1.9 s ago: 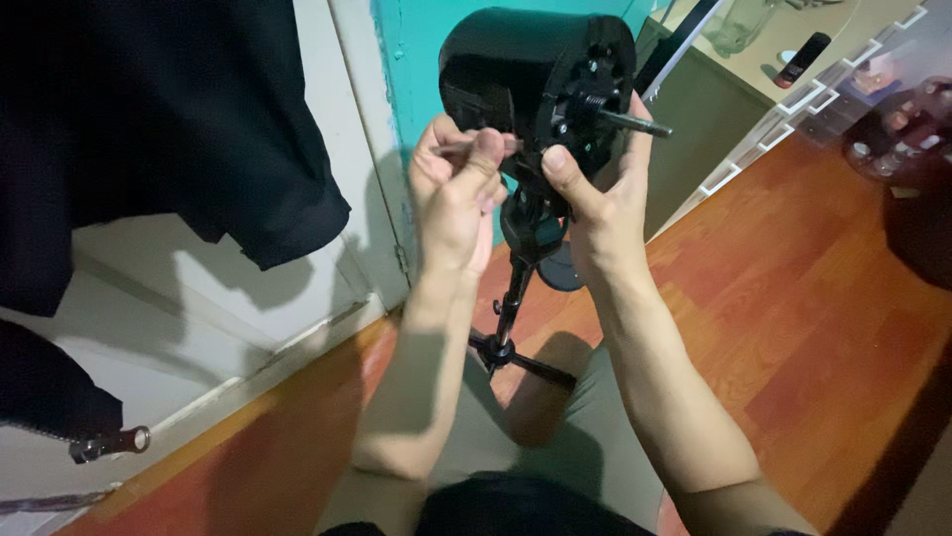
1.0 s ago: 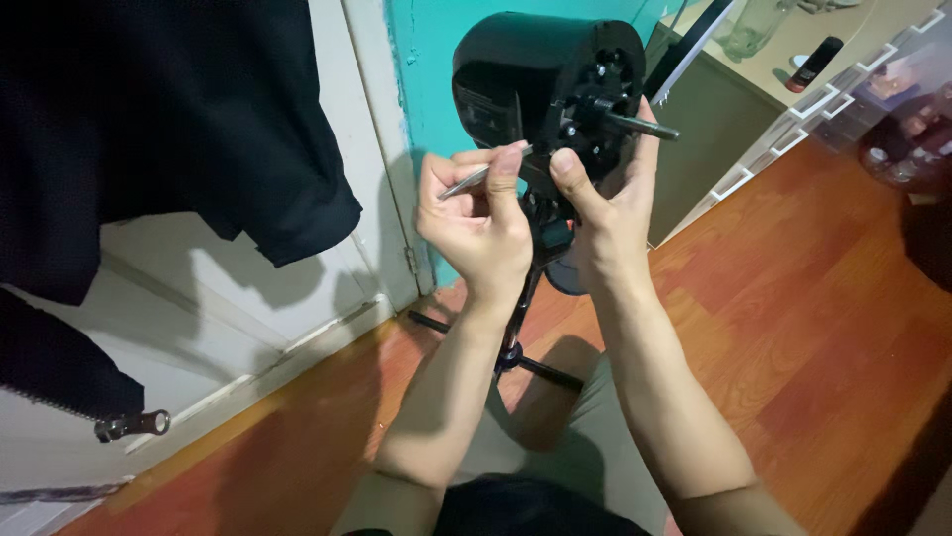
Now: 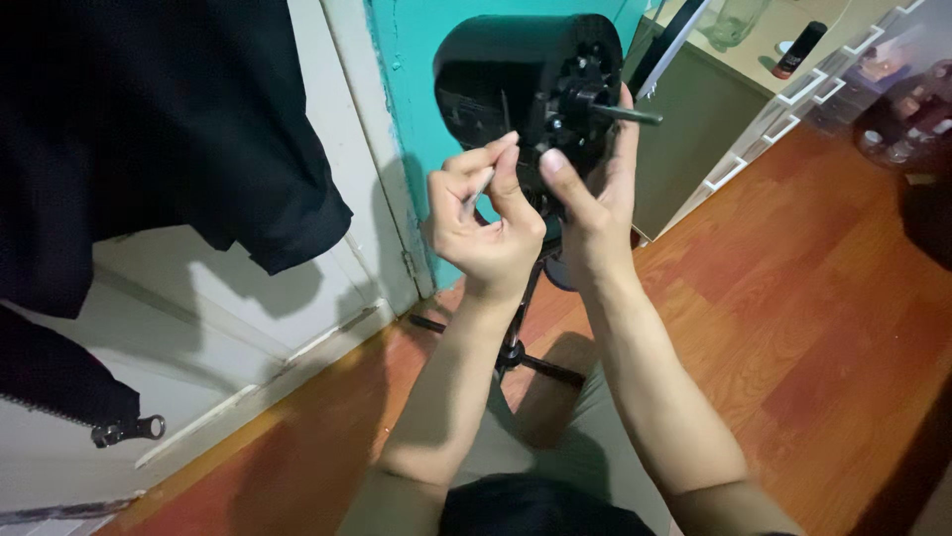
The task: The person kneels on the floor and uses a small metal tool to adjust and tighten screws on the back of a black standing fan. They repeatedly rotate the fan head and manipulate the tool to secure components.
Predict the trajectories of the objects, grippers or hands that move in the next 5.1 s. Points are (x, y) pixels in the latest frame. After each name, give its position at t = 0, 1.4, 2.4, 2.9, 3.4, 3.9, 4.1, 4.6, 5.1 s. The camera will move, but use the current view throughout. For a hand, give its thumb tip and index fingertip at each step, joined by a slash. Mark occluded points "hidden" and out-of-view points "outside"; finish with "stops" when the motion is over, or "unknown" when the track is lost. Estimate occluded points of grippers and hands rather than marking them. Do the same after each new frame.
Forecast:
slim metal tweezers: (485, 179) (438, 135) (462, 152) (461, 162) (463, 166) (466, 173) (466, 172) (451, 161) (455, 143)
left hand: (512, 148)/(487, 185) (438, 147)/(462, 132) (468, 143)/(450, 154) (481, 144)/(463, 166) (486, 147)/(466, 169) (494, 146)/(481, 169) (497, 149)/(483, 160) (473, 146)/(462, 165) (465, 143)/(466, 153)
right hand: (546, 159)/(611, 75) (530, 161)/(614, 87) (537, 164)/(598, 80) (540, 162)/(602, 84) (538, 159)/(602, 83) (535, 157)/(610, 85) (530, 155)/(606, 89) (533, 164)/(611, 80) (529, 166)/(605, 79)

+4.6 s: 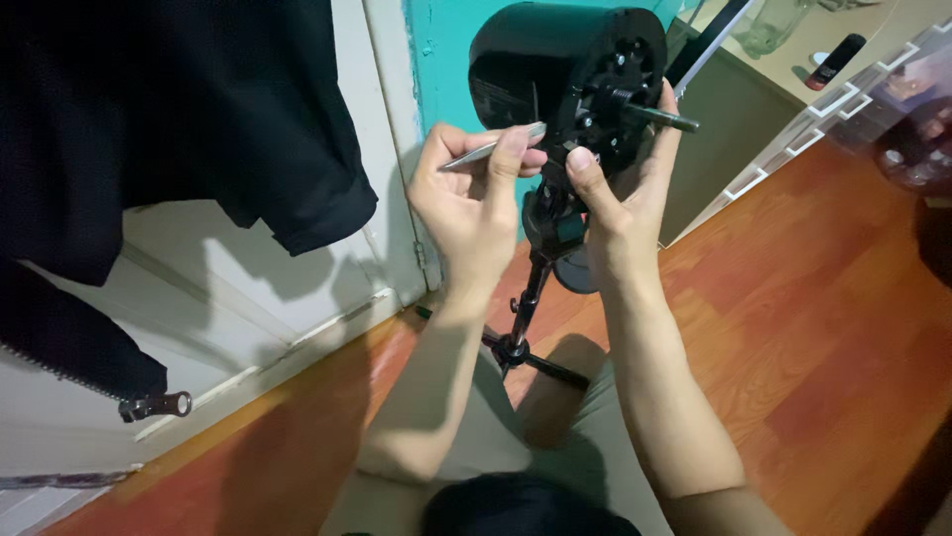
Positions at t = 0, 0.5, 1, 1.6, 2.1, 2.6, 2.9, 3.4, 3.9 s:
black standing fan motor head: (567, 80) (563, 81) (564, 81) (565, 81) (563, 77) (574, 78) (583, 77) (594, 71) (576, 83)
slim metal tweezers: (491, 150) (493, 132) (515, 133) (515, 134) (526, 135) hidden hidden hidden (513, 141)
left hand: (514, 136)/(501, 154) (503, 133)/(504, 143) (519, 139)/(520, 143) (509, 140)/(514, 144) (524, 134)/(517, 151) (520, 136)/(503, 165) (525, 135)/(509, 160) (524, 106)/(512, 110) (505, 152)/(512, 173)
right hand: (573, 158)/(656, 78) (570, 160)/(650, 76) (575, 154)/(647, 67) (575, 157)/(651, 68) (573, 154)/(649, 73) (563, 149)/(658, 81) (562, 146)/(668, 81) (563, 142)/(673, 91) (567, 153)/(660, 79)

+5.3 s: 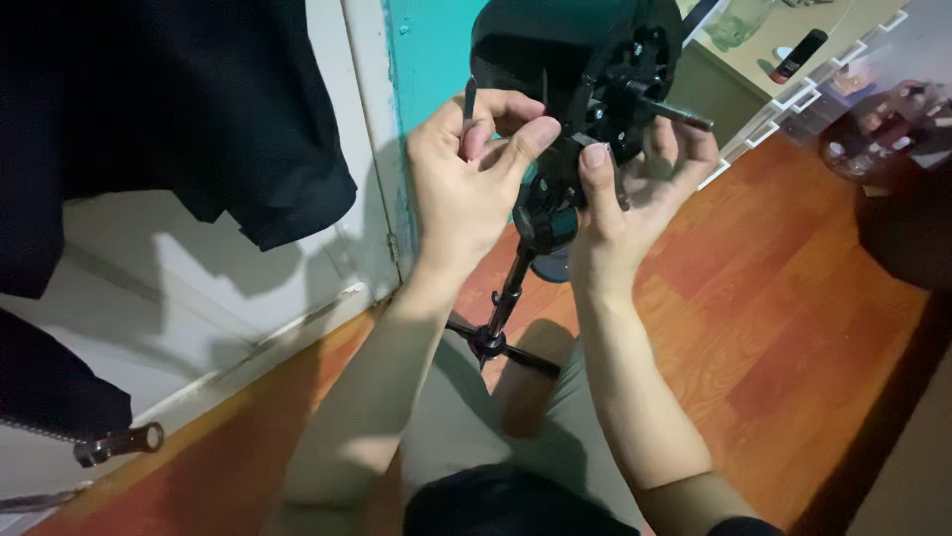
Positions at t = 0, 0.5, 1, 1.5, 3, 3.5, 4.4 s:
black standing fan motor head: (577, 67) (586, 61) (590, 67) (592, 86) (592, 86) (572, 93) (577, 84)
slim metal tweezers: (469, 107) (480, 97) (489, 83) (509, 158) (525, 162) (508, 170) (532, 164)
small metal multi-tool with black strap: (588, 143) (602, 160) (633, 190) (624, 191) (633, 189) (622, 183) (631, 175)
left hand: (550, 126)/(533, 105) (562, 126)/(536, 120) (562, 121)/(501, 131) (513, 172)/(509, 210) (518, 180)/(531, 188) (509, 170)/(510, 177) (512, 159)/(530, 165)
right hand: (590, 147)/(673, 113) (611, 175)/(616, 185) (650, 185)/(632, 188) (631, 200)/(634, 183) (596, 188)/(652, 138) (555, 192)/(634, 115) (559, 180)/(603, 129)

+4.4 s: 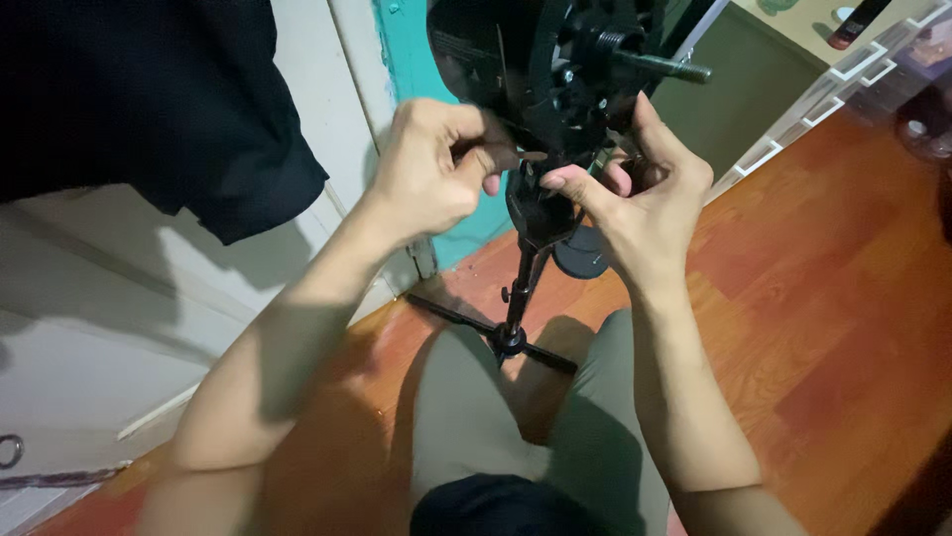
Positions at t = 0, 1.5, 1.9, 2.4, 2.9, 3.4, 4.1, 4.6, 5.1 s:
slim metal tweezers: (513, 155) (533, 172) (485, 169) (487, 177) (500, 169) (494, 163) (495, 164) (497, 159) (509, 159)
small metal multi-tool with black strap: (625, 161) (626, 159) (627, 163) (618, 161) (621, 168) (621, 161) (625, 157) (624, 151) (633, 185)
left hand: (490, 150)/(511, 156) (526, 154)/(528, 155) (509, 168)/(509, 166) (502, 181)/(486, 163) (488, 168)/(477, 152) (471, 160)/(478, 164) (477, 150)/(480, 168) (488, 145)/(492, 161) (496, 152)/(503, 156)
right hand: (542, 171)/(591, 111) (541, 158)/(596, 86) (550, 154)/(617, 74) (539, 170)/(628, 87) (532, 179)/(630, 87) (554, 163)/(633, 90) (545, 153)/(616, 92) (551, 156)/(607, 95) (588, 178)/(645, 107)

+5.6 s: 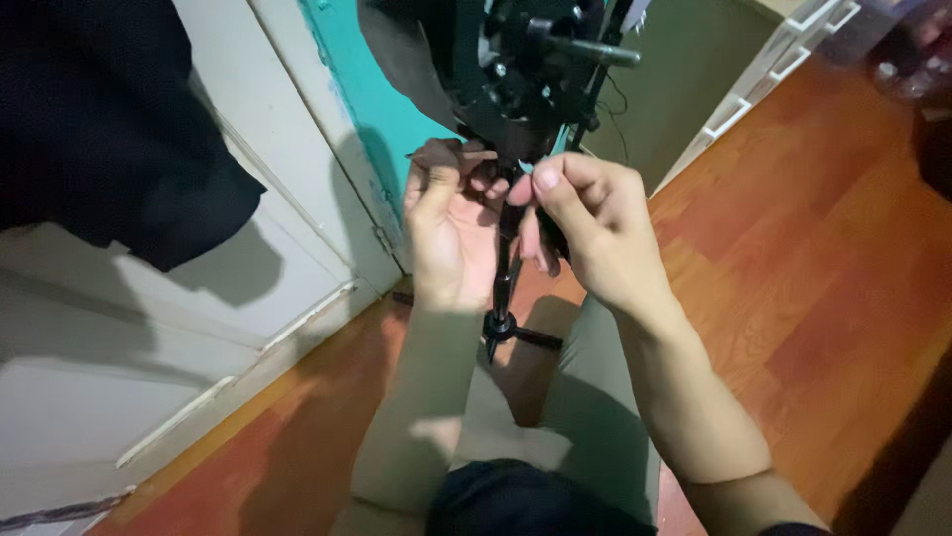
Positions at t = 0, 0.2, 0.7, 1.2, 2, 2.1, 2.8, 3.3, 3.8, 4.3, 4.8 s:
slim metal tweezers: (452, 155) (452, 157) (453, 160) (451, 158) (447, 160) (446, 163) (453, 168) (448, 174) (454, 193) (455, 208) (443, 203)
small metal multi-tool with black strap: (538, 182) (537, 177) (545, 193) (541, 187) (525, 213) (536, 219) (542, 178) (543, 184) (547, 202) (539, 204) (540, 196)
left hand: (441, 157)/(447, 158) (444, 156)/(448, 158) (444, 156)/(448, 158) (439, 168)/(457, 162) (452, 152)/(455, 162) (453, 156)/(454, 165) (448, 164)/(453, 177) (456, 167)/(457, 181) (468, 176)/(460, 190) (482, 175)/(475, 185) (474, 173)/(467, 184)
right hand: (542, 170)/(516, 203) (542, 166)/(521, 202) (534, 156)/(528, 201) (538, 158)/(550, 172) (497, 185)/(498, 156) (517, 192)/(511, 162) (555, 171)/(537, 205) (547, 167)/(539, 200) (538, 175)/(549, 111) (535, 174)/(555, 108) (530, 170)/(550, 104)

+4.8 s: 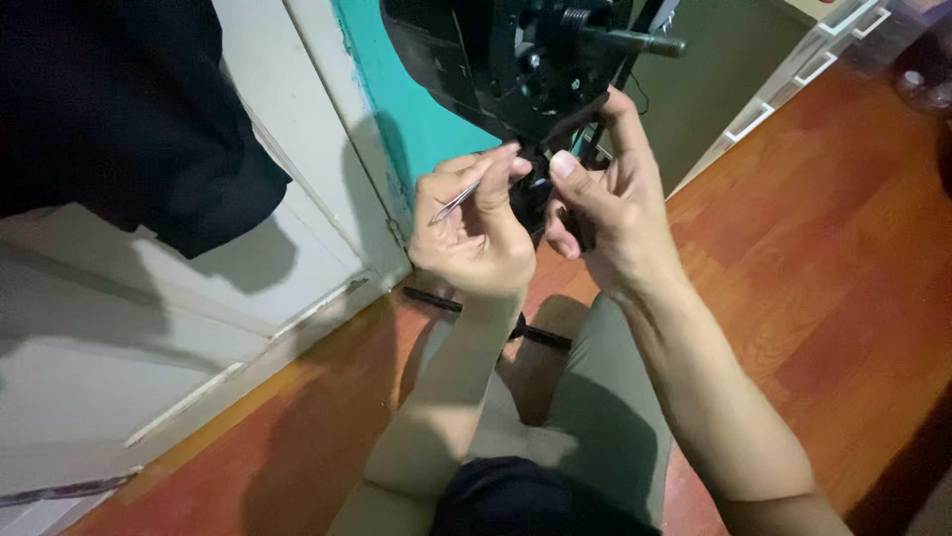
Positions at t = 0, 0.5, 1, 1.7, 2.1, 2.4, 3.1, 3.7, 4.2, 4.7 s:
black standing fan motor head: (503, 51) (531, 64) (526, 55) (512, 47) (516, 54) (518, 66) (520, 63) (508, 63) (493, 57) (497, 58)
slim metal tweezers: (467, 191) (458, 189) (417, 144) hidden hidden hidden hidden hidden hidden hidden
small metal multi-tool with black strap: (565, 186) (554, 172) (559, 160) (561, 153) (558, 156) (565, 155) (584, 153) (582, 151) stops
left hand: (500, 160)/(492, 171) (484, 158)/(483, 164) (409, 131)/(444, 141) (441, 74)/(454, 11) (456, 67)/(453, 25) (445, 69)/(450, 19) (447, 77)/(457, 28) (455, 122)/(477, 65) (445, 108)/(472, 54) (442, 96)/(472, 45)
right hand: (558, 158)/(579, 91) (547, 150)/(584, 97) (546, 146)/(582, 92) (559, 144)/(575, 179) (558, 146)/(566, 173) (563, 146)/(581, 173) (587, 140)/(605, 153) (591, 147)/(608, 163) (586, 145)/(591, 134) (588, 159)/(589, 137)

